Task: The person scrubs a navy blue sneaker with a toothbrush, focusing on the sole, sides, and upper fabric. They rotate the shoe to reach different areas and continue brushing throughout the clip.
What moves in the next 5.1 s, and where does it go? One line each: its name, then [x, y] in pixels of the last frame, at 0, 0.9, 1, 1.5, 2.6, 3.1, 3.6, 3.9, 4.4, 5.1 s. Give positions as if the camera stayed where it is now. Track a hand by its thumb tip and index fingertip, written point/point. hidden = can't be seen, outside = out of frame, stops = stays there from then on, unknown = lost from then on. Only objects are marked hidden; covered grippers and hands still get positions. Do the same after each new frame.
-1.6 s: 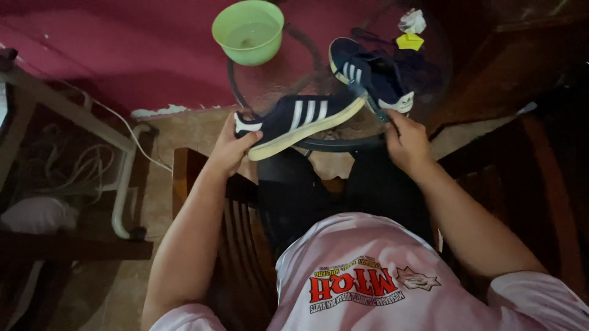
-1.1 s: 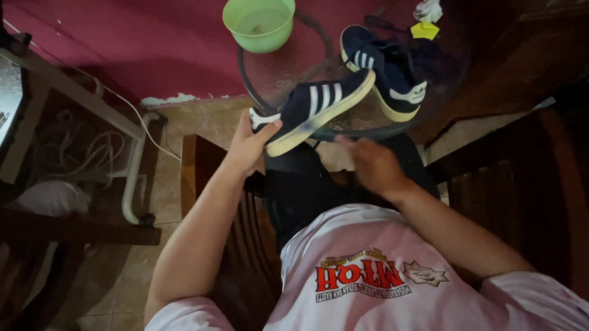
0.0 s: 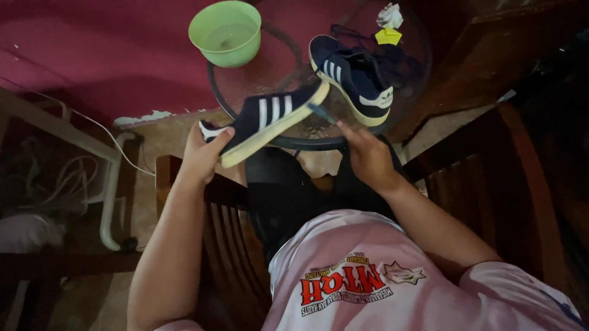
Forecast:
navy blue sneaker with white stripes: [265, 120] [275, 113] [279, 114] [298, 130] [297, 128] [281, 115] [284, 119] [281, 114] [279, 112] [285, 118]
blue toothbrush: [326, 115] [341, 103] [336, 104] [325, 97] [327, 90] [296, 97] [287, 108] [299, 89] [295, 89] [305, 91]
left hand: [230, 128]/[214, 130] [254, 163]/[247, 126] [264, 162]/[259, 130] [298, 181]/[304, 167] [296, 181]/[302, 167] [286, 172]/[273, 152] [292, 175]/[276, 166] [281, 164]/[267, 162] [267, 144]/[258, 120] [280, 151]/[265, 125]
right hand: [354, 144]/[340, 124] [362, 128]/[350, 106] [358, 130]/[346, 109] [357, 122]/[341, 105] [361, 113]/[341, 100] [334, 120]/[312, 105] [321, 122]/[300, 109] [331, 109]/[311, 92] [327, 106]/[308, 90] [326, 108]/[319, 96]

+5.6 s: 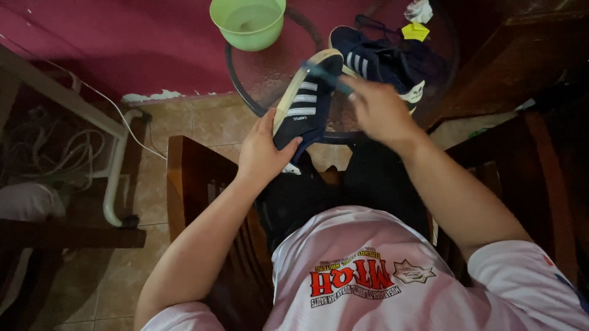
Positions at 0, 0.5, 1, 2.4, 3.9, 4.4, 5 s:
navy blue sneaker with white stripes: [307, 107] [308, 107] [311, 106] [305, 107] [297, 107] [293, 103] [289, 103]
blue toothbrush: [329, 79] [317, 93] [307, 106] [335, 65] [283, 147] [286, 140] [345, 100]
left hand: [299, 138]/[272, 108] [301, 140]/[276, 107] [302, 141]/[278, 107] [299, 199]/[299, 133] [263, 118]/[254, 107] [258, 108]/[261, 116] [249, 109]/[250, 112]
right hand: [351, 103]/[335, 89] [353, 116]/[332, 99] [343, 123]/[322, 108] [359, 96]/[345, 72] [313, 154]/[296, 143] [321, 153]/[304, 138] [374, 124]/[362, 106]

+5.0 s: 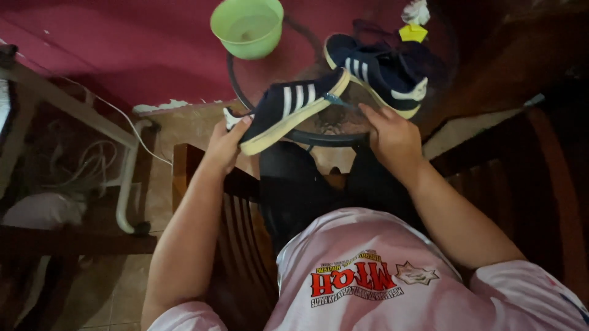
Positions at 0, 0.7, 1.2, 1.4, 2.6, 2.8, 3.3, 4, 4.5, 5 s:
navy blue sneaker with white stripes: [289, 109] [297, 122] [300, 119] [299, 119] [310, 115] [309, 115] [309, 114] [300, 108] [298, 111] [299, 116]
blue toothbrush: [344, 104] [359, 95] [327, 88] [319, 93] [316, 76] [338, 75] [348, 64] [319, 132] [291, 168] [300, 165]
left hand: [250, 116]/[251, 119] [268, 152]/[256, 116] [274, 151]/[258, 111] [279, 146]/[261, 107] [276, 150]/[265, 117] [276, 153]/[273, 128] [275, 148]/[266, 138] [274, 130]/[256, 124] [276, 127]/[259, 131] [275, 140]/[256, 137]
right hand: [374, 126]/[361, 109] [376, 117]/[366, 97] [359, 108]/[339, 92] [344, 125]/[331, 97] [357, 71]/[317, 79] [366, 70]/[367, 79] [391, 73]/[375, 73] [345, 160]/[337, 157] [329, 176]/[308, 170] [328, 177]/[314, 165]

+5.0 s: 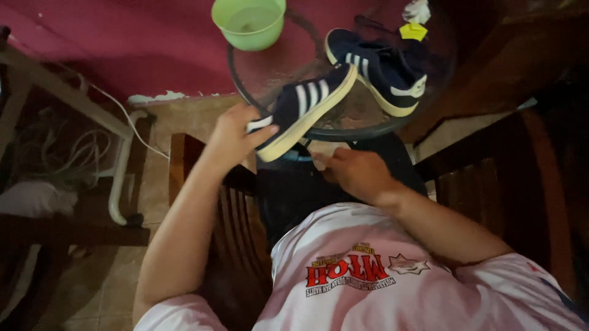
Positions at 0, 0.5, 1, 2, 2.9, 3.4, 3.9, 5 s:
navy blue sneaker with white stripes: [302, 108] [292, 116] [283, 125] [277, 104] [307, 105] [318, 106] [324, 111] [331, 123]
blue toothbrush: [300, 157] [376, 93] [369, 110] [335, 119] [355, 133] [359, 78] [344, 80] [333, 104]
left hand: [276, 131]/[258, 127] [255, 142]/[236, 100] [244, 138]/[232, 106] [240, 121]/[222, 97] [294, 140]/[269, 112] [310, 151]/[290, 119] [325, 168]/[316, 148] [337, 175]/[341, 177]
right hand: [328, 170]/[315, 157] [393, 116]/[386, 102] [385, 130]/[376, 113] [350, 142]/[341, 126] [385, 143]/[369, 136] [398, 86]/[382, 74] [393, 92]/[374, 82] [375, 99]/[370, 106]

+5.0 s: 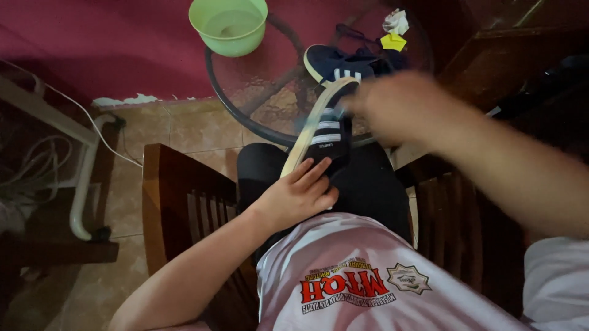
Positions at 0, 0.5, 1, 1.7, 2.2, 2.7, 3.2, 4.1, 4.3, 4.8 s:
navy blue sneaker with white stripes: [322, 136] [323, 129] [312, 122] [310, 122] [304, 128] [300, 124] [298, 127] [303, 118] [308, 117] [299, 118]
blue toothbrush: [324, 116] [337, 109] [345, 106] [339, 95] [334, 109] [309, 107] [306, 105] [336, 101] [342, 103] [309, 86]
left hand: [330, 190]/[334, 191] [324, 184]/[337, 182] [306, 180]/[289, 165] [294, 179]/[279, 147] [269, 165]/[259, 136] [267, 157]/[258, 120] [257, 134]/[254, 131] [253, 128]/[254, 118] [255, 133]/[253, 115] [253, 127]/[249, 112]
right hand: [367, 112]/[361, 118] [383, 115]/[362, 107] [378, 121]/[368, 113] [371, 111]/[358, 100] [375, 117]/[363, 108] [348, 103]/[331, 98] [350, 94]/[343, 105] [379, 101]/[376, 105] [386, 101]/[378, 103] [334, 110]/[335, 105]

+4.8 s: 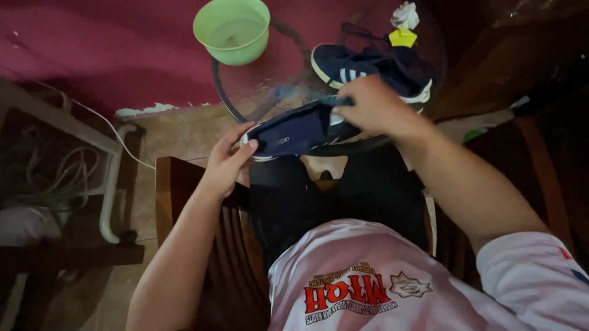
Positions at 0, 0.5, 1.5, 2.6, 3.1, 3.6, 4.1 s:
navy blue sneaker with white stripes: [302, 129] [308, 124] [301, 125] [300, 131] [306, 124] [302, 129] [285, 136]
blue toothbrush: [311, 96] [366, 66] [319, 101] [304, 104] [323, 96] hidden hidden
left hand: [255, 141]/[252, 125] [238, 132]/[246, 120] [239, 123]/[248, 117] [245, 126]/[254, 123] [246, 125]/[254, 120] [246, 129]/[254, 121] [244, 133]/[249, 119]
right hand: [337, 119]/[339, 113] [383, 87]/[389, 79] [349, 89]/[357, 101] [334, 90]/[333, 104] [362, 81]/[359, 95] [342, 99]/[336, 108] [311, 116]/[312, 121]

